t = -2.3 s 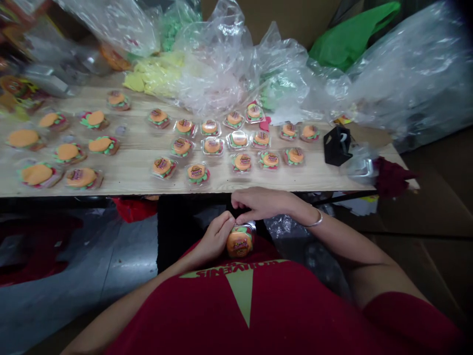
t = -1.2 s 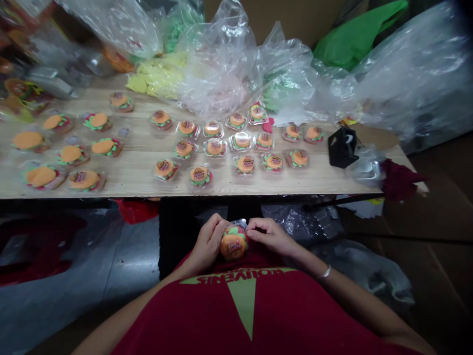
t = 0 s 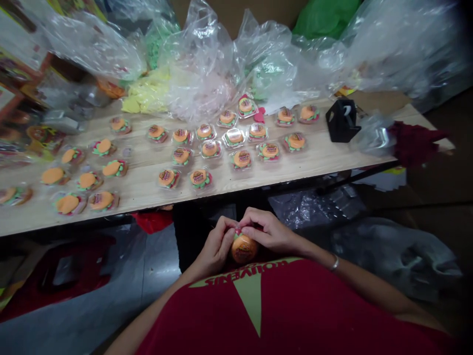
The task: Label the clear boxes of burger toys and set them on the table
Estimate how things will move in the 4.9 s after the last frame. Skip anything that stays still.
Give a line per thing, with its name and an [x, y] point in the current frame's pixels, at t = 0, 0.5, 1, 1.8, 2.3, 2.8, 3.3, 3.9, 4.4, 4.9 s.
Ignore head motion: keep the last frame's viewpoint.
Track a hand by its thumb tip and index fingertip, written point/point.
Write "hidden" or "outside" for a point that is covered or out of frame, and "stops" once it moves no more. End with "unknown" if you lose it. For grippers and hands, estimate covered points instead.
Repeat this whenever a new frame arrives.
clear box with burger toy: [243, 247] [231, 234] [230, 256] [227, 241] [189, 207] [149, 169] stops
clear box with burger toy: [69, 204] [69, 204] [69, 204] [69, 204] [69, 204] [69, 204] [69, 204] [39, 227] [206, 244] [213, 243]
left hand: [234, 229]/[237, 232] [217, 221]/[217, 224] [220, 237]/[229, 242] [218, 217]/[224, 226] [166, 198]/[174, 197] [93, 188]/[106, 188] [40, 225]/[35, 229] [16, 222]/[18, 226] [196, 248]/[191, 231] [195, 269]/[200, 222]
right hand: [243, 230]/[240, 233] [242, 225]/[242, 224] [242, 251]/[238, 243] [232, 226]/[232, 224] [212, 202]/[212, 202] [211, 217]/[216, 222] [193, 237]/[204, 241] [191, 239]/[202, 244] [197, 197]/[192, 194] [228, 260]/[207, 246]

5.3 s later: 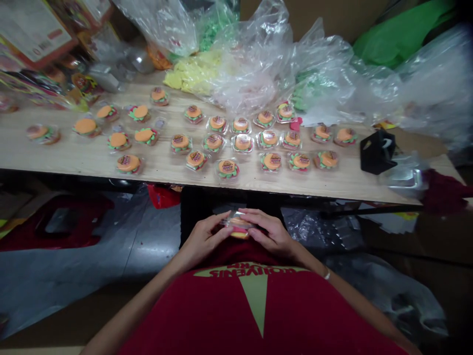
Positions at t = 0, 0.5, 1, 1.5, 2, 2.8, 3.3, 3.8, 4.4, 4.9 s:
clear box with burger toy: [238, 226] [242, 230] [242, 227] [241, 221] [241, 219] [240, 234] [244, 234] [243, 239] [245, 238] [243, 245]
left hand: [232, 231]/[235, 214] [231, 219]/[237, 212] [231, 227]/[238, 208] [234, 229]/[234, 203] [237, 234]/[215, 188] [236, 206]/[236, 215] [243, 206]/[241, 216] [235, 204]/[242, 205] [241, 211]/[240, 191] [242, 248]/[251, 212]
right hand: [250, 231]/[238, 217] [254, 215]/[246, 214] [257, 229]/[253, 211] [255, 228]/[258, 210] [250, 228]/[242, 204] [265, 205]/[256, 208] [271, 197]/[267, 198] [269, 220]/[267, 215] [263, 208]/[259, 201] [254, 215]/[247, 208]

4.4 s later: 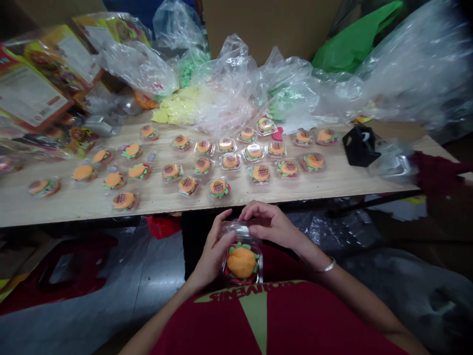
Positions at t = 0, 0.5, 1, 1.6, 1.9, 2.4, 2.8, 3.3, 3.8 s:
clear box with burger toy: [242, 261] [241, 269] [248, 258] [251, 258] [254, 264] [256, 240] [248, 232] [246, 243] [246, 239]
empty clear clamshell box: hidden hidden [247, 218] [252, 220] [271, 220] [319, 151] [394, 162] stops
left hand: [232, 234]/[231, 212] [235, 276]/[243, 234] [244, 246]/[246, 239] [249, 254]/[252, 242] [250, 255]/[252, 247] [252, 216]/[254, 222] [243, 208]/[240, 215] [237, 215]/[245, 223] [237, 217]/[243, 224]
right hand: [251, 229]/[247, 221] [248, 235]/[240, 228] [250, 232]/[247, 228] [253, 231]/[259, 233] [270, 224]/[272, 227] [339, 133]/[338, 137] [284, 164]/[287, 167] [246, 254]/[240, 239] [250, 240]/[243, 228]

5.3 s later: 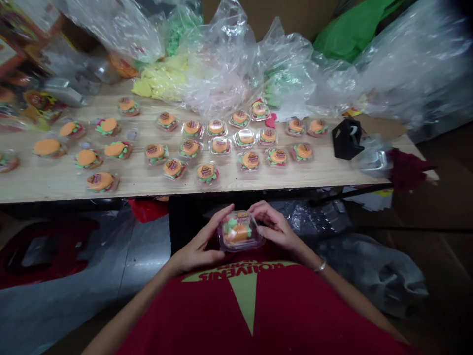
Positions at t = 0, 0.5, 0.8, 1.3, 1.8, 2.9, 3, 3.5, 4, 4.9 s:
clear box with burger toy: [239, 231] [233, 227] [231, 225] [232, 226] [233, 225] [232, 245] [233, 247] [235, 241] [240, 232] [243, 236]
left hand: [226, 256]/[231, 209] [222, 233]/[229, 211] [222, 218]/[229, 208] [226, 213]/[231, 210] [230, 209]/[232, 210] [225, 231]/[228, 235] [226, 232]/[228, 236] [226, 225]/[228, 231] [233, 220]/[235, 222] [231, 230]/[233, 230]
right hand: [257, 228]/[252, 219] [245, 232]/[240, 216] [243, 217]/[240, 213] [242, 213]/[244, 219] [243, 209]/[242, 210] [234, 229]/[236, 234] [235, 231]/[237, 237] [231, 225]/[233, 229] [248, 218]/[251, 224] [248, 222]/[249, 225]

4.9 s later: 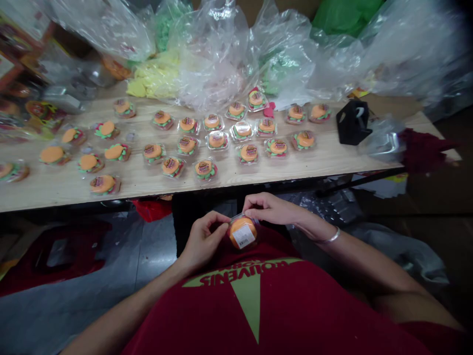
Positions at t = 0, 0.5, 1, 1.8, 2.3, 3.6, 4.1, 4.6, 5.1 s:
clear box with burger toy: [242, 232] [245, 234] [233, 222] [223, 226] [218, 240] [223, 253] [224, 231] [218, 214] [220, 191]
left hand: [229, 226]/[233, 226] [235, 225]/[240, 226] [230, 208]/[231, 211] [223, 209]/[225, 214] [214, 221]/[218, 224] [228, 234]/[226, 239] [210, 221]/[214, 219] [209, 201]/[211, 200] [208, 184]/[205, 187]
right hand: [247, 217]/[248, 220] [244, 217]/[250, 224] [246, 213]/[247, 217] [235, 215]/[233, 216] [227, 224]/[227, 227] [230, 237]/[231, 238] [233, 215]/[238, 221] [226, 198]/[227, 203] [238, 192]/[232, 187]

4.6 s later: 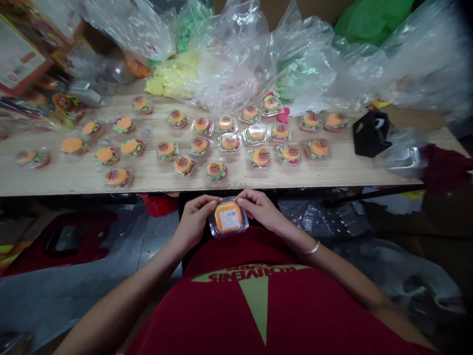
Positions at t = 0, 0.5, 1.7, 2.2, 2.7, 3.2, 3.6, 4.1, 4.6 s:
clear box with burger toy: [228, 217] [232, 194] [242, 254] [239, 260] [237, 256] [232, 256] [232, 256] [233, 262] [234, 264]
left hand: [220, 203]/[222, 202] [220, 186]/[217, 188] [239, 235]/[247, 238] [247, 241]/[247, 248] [241, 236]/[237, 241] [236, 236]/[237, 241] [237, 236]/[236, 241] [240, 241]/[236, 246] [238, 242]/[235, 248]
right hand: [237, 201]/[237, 207] [250, 196]/[243, 190] [254, 236]/[251, 239] [246, 245]/[249, 245] [244, 236]/[239, 235] [241, 243]/[242, 245] [241, 242]/[243, 247] [240, 245]/[242, 252] [237, 246]/[244, 252]

